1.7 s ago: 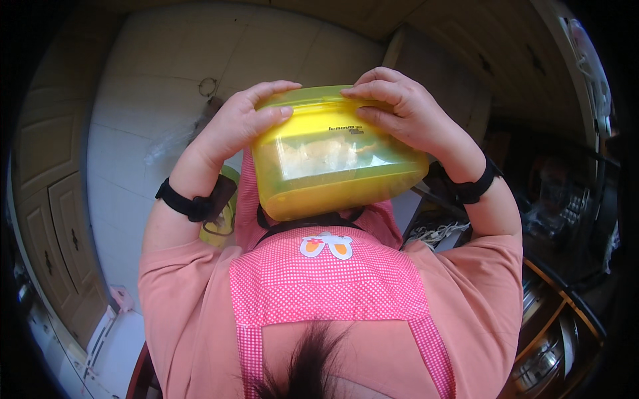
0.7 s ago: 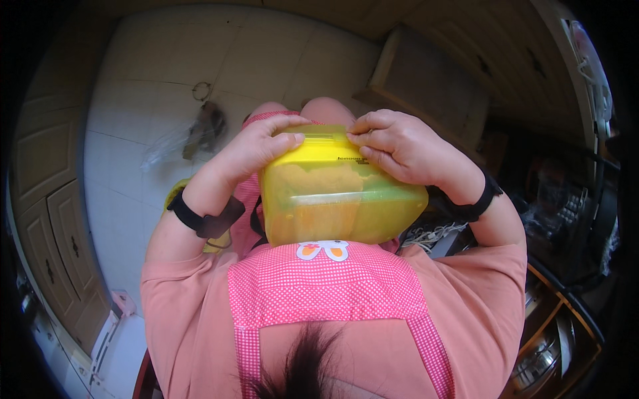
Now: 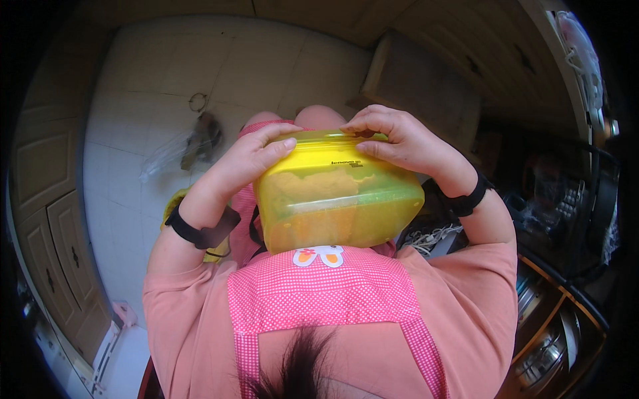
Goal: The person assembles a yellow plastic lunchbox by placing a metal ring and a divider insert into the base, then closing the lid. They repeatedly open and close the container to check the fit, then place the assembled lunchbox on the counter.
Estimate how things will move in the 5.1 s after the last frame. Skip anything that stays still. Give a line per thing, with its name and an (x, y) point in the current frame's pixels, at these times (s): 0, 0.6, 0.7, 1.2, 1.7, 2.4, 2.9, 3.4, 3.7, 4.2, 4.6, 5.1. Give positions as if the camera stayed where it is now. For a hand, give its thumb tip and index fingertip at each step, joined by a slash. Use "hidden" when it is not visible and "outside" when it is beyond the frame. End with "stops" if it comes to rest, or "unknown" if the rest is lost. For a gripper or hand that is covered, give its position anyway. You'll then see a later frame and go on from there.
yellow plastic box with hinged lid: (337, 192) (338, 194) (338, 194) (347, 205) (348, 202) (351, 211) (352, 221) (356, 220) (356, 218) (346, 220) (352, 220) (349, 212)
left hand: (293, 141)/(301, 132) (294, 147)/(308, 141) (291, 155)/(307, 144) (299, 180)/(312, 155) (298, 169)/(314, 155) (308, 182)/(323, 168) (309, 195)/(326, 181) (302, 202)/(322, 180) (308, 212)/(325, 178) (308, 204)/(331, 181) (301, 207)/(310, 152) (289, 198)/(285, 136)
right hand: (359, 146)/(346, 132) (356, 137)/(354, 131) (355, 135)/(351, 127) (366, 170)/(351, 146) (368, 169)/(353, 152) (373, 187)/(355, 137) (371, 202)/(356, 147) (388, 208)/(361, 143) (383, 199)/(362, 137) (378, 208)/(366, 150) (381, 203)/(359, 146) (383, 192)/(367, 139)

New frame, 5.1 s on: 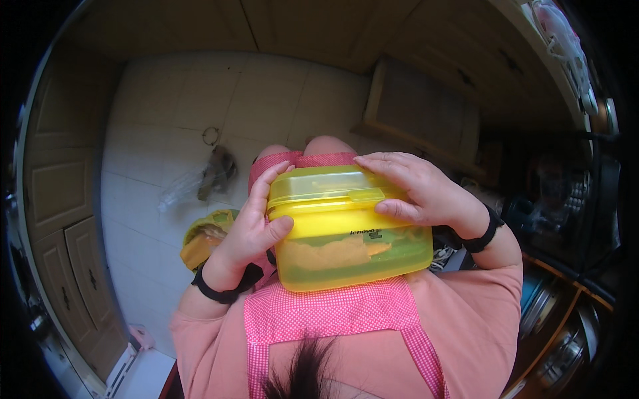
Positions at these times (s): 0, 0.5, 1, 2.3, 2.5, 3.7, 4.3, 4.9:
yellow plastic box with hinged lid: (349, 227) (359, 219) (320, 130) (283, 111) (275, 103) (294, 118) (298, 118) (277, 104)
metal wire ring: (211, 136) (211, 136) (211, 136) (211, 136) (211, 136) (211, 136) (213, 139) (227, 123)
left hand: (294, 218)/(289, 164) (316, 242)/(288, 175) (311, 204)/(300, 146) (263, 122)/(249, 115) (242, 106)/(237, 104) (228, 144)/(229, 143) (226, 145)/(222, 146) (227, 140)/(231, 139)
right hand: (379, 208)/(362, 161) (432, 151)/(403, 154) (400, 87)/(386, 71) (312, 93)/(317, 92) (315, 65)/(312, 75) (320, 102)/(323, 99) (323, 109)/(326, 101) (254, 117)/(253, 120)

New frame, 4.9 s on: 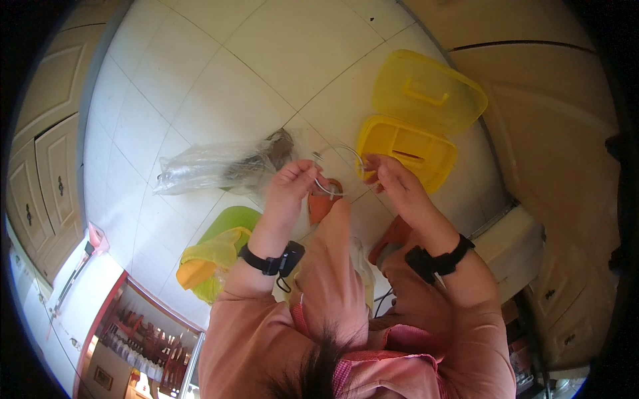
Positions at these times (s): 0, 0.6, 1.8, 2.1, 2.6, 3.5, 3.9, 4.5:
metal wire ring: (337, 171) (361, 185) (399, 154) (385, 148) (383, 157) stops
left hand: (310, 167)/(316, 166) (168, 170)/(162, 175) (348, 172)/(345, 154) (355, 164)/(346, 140) (330, 174)/(324, 145) (327, 346)/(329, 330) (332, 325)/(336, 309) (377, 286)/(405, 275)
right hand: (379, 173)/(369, 163) (381, 176)/(371, 177) (406, 156)/(401, 155) (395, 155)/(399, 147) (471, 258)/(471, 250) (529, 356)/(542, 345) unknown

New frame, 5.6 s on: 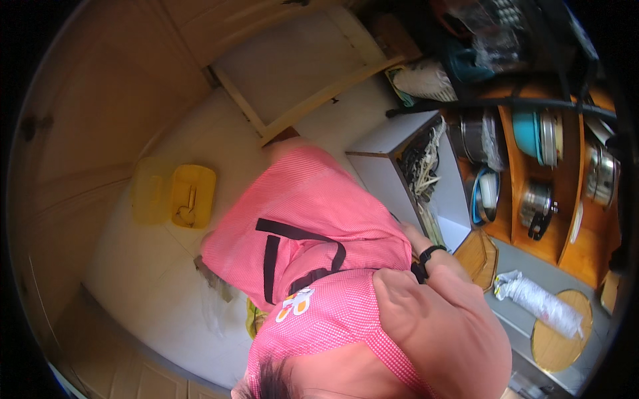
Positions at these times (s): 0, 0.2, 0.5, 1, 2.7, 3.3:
left hand: (262, 325)/(261, 321) (269, 328)/(268, 325) (275, 321)/(273, 316) (254, 294)/(254, 282) (280, 124)/(276, 118) (292, 117)/(288, 112)
right hand: (394, 223)/(387, 227) (413, 249)/(417, 250) (440, 268)/(444, 269) (411, 249)/(413, 240) unknown

